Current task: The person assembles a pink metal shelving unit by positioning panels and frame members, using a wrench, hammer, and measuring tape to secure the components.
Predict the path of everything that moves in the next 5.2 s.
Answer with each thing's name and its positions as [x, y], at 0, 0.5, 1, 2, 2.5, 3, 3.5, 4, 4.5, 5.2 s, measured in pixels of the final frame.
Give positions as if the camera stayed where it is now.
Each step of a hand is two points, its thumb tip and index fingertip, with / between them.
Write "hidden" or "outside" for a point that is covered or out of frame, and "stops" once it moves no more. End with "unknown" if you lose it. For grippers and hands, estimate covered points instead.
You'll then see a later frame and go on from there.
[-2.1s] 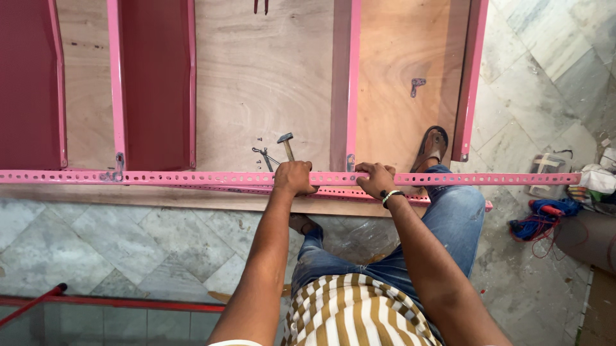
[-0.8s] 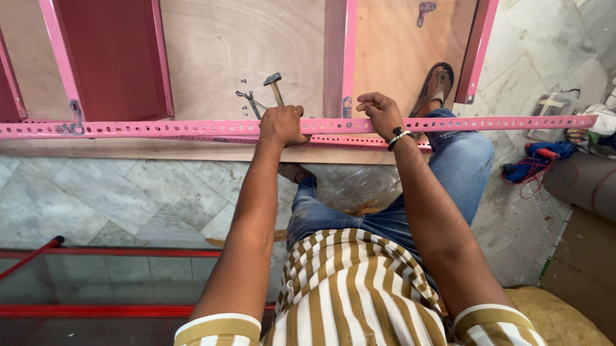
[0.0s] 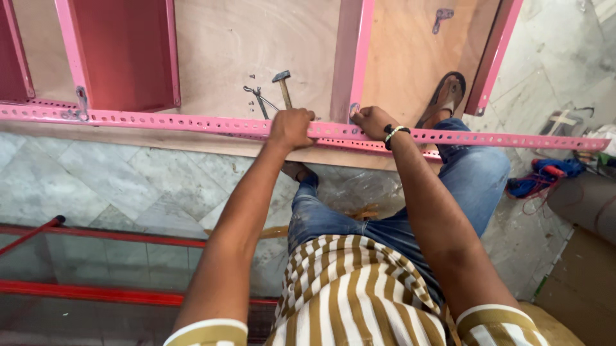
left hand: [311, 140]/[306, 121] [334, 141]/[336, 127] [331, 143]/[337, 128] [290, 147]/[284, 137] [293, 146]/[286, 135] [292, 149]/[287, 137] [293, 151]/[289, 139] [294, 152]/[292, 135] [303, 153]/[295, 138] [320, 137]/[308, 107]
right hand: [351, 111]/[358, 125] [351, 109]/[354, 117] [351, 113]/[357, 123] [381, 119]/[385, 124] [350, 151]/[350, 137] [353, 109]/[386, 65] [342, 147]/[358, 109] [446, 86]/[432, 87] [426, 76]/[394, 82] [376, 69]/[363, 77]

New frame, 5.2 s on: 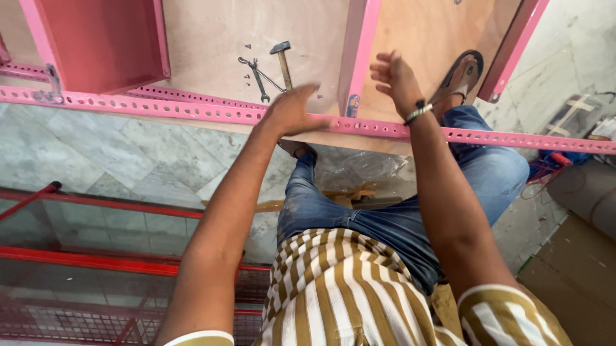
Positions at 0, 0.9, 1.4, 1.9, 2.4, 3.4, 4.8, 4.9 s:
left hand: [326, 123]/[314, 86] [378, 64]/[354, 27] [331, 143]/[328, 116] [332, 136]/[328, 115] [338, 139]/[329, 115] [372, 48]/[354, 26] [328, 100]/[295, 90] [328, 99]/[295, 90]
right hand: [397, 51]/[377, 58] [387, 111]/[398, 80] [457, 68]/[442, 61] [447, 52]/[435, 50] [419, 51]/[412, 44] [370, 71]/[376, 60] [371, 62]/[374, 72] [371, 65]/[374, 73]

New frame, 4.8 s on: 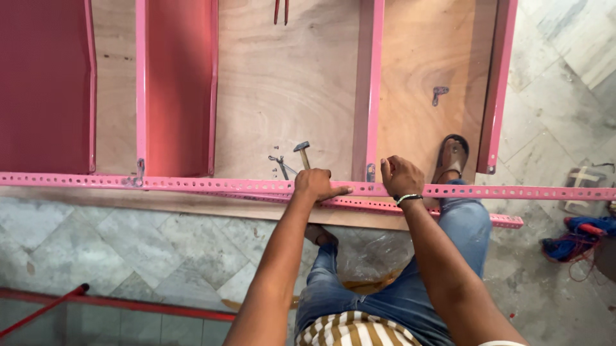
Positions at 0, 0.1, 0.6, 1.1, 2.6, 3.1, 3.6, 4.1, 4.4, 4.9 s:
left hand: [351, 191]/[323, 183] [351, 191]/[323, 183] [350, 190]/[325, 174] [350, 191]/[326, 176] [348, 180]/[325, 163] [349, 176]/[324, 163] [342, 181]/[320, 169] [311, 187]/[293, 160] [320, 183]/[303, 150] [284, 206]/[267, 185]
right hand: [383, 160]/[386, 165] [383, 162]/[387, 166] [384, 160]/[387, 165] [384, 161]/[387, 166] [385, 148]/[389, 154] [384, 147]/[388, 153] [378, 158]/[384, 167] [360, 156]/[369, 149] [338, 182]/[350, 146] [250, 217]/[247, 183]

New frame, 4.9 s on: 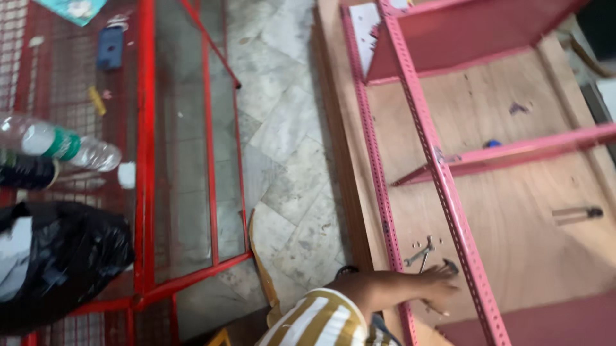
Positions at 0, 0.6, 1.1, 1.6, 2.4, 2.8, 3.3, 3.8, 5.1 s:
blue tape measure: [493, 144] [493, 144] [493, 144] [493, 144] [493, 144] [493, 144] [536, 216] [472, 126] outside
left hand: [445, 319]/[454, 291] [303, 220]/[290, 213] [351, 278]/[343, 251] [340, 188]/[328, 193] [456, 135]/[463, 123] [502, 126]/[500, 118] [500, 122]/[502, 114] [460, 132]/[459, 136] outside
right hand: [423, 284]/[456, 273] [406, 266]/[427, 255] [389, 254]/[405, 247] [382, 211]/[388, 206] [519, 192]/[519, 199] [527, 215]/[537, 229] [506, 199]/[509, 207] [450, 149]/[443, 155] outside

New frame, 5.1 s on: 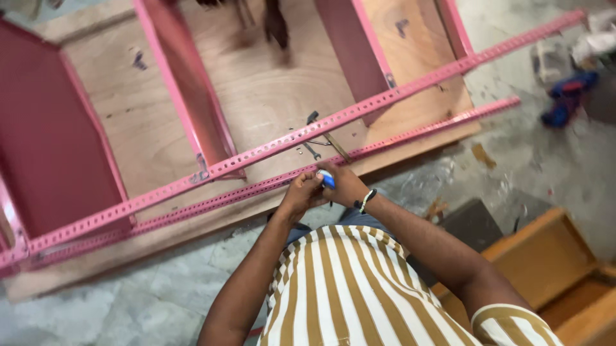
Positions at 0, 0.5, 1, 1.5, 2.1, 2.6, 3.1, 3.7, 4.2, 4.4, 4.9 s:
blue tape measure: [326, 180] [369, 120] [316, 98] [345, 78] [391, 71] [394, 70] [387, 67] [382, 4] outside outside outside
left hand: [319, 177]/[320, 180] [213, 145]/[221, 147] [206, 137]/[212, 148] [190, 142]/[196, 150] [181, 144]/[186, 150] [181, 142]/[185, 150] [179, 142]/[184, 148] [274, 133]/[264, 141] [281, 130]/[268, 137] [283, 130]/[269, 137] [288, 131]/[271, 147]
right hand: [324, 189]/[319, 163] [407, 123]/[406, 123] [398, 113]/[406, 112] [386, 103]/[391, 103] [393, 100]/[403, 95] [398, 94]/[402, 90] [391, 93]/[393, 94] [393, 36]/[402, 37] [403, 18]/[411, 19] [394, 14]/[403, 17] [369, 31]/[375, 34]

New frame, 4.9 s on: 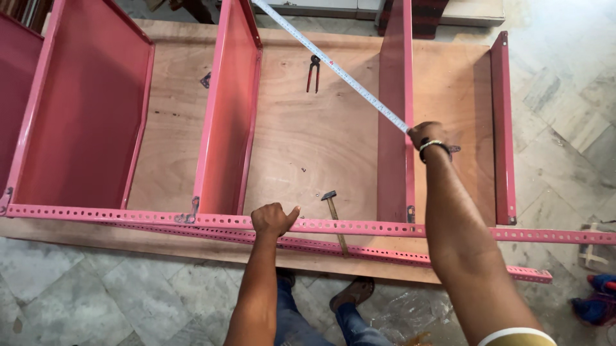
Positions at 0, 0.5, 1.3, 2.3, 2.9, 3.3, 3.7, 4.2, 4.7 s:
blue tape measure: [415, 136] [379, 148] [369, 138] outside outside hidden hidden hidden hidden
left hand: [298, 208]/[277, 217] [297, 205]/[281, 207] [296, 208]/[282, 210] [297, 203]/[284, 205] [297, 201]/[282, 204] [297, 203]/[282, 206] [296, 205]/[282, 208] [296, 205]/[284, 208] [300, 207]/[287, 210]
right hand: [409, 131]/[415, 133] [376, 141]/[378, 143] [367, 131]/[366, 136] [410, 190]/[425, 178] [404, 189]/[415, 198] [405, 189]/[415, 200] [407, 190]/[416, 201] [408, 191]/[418, 201] [410, 196]/[420, 205]

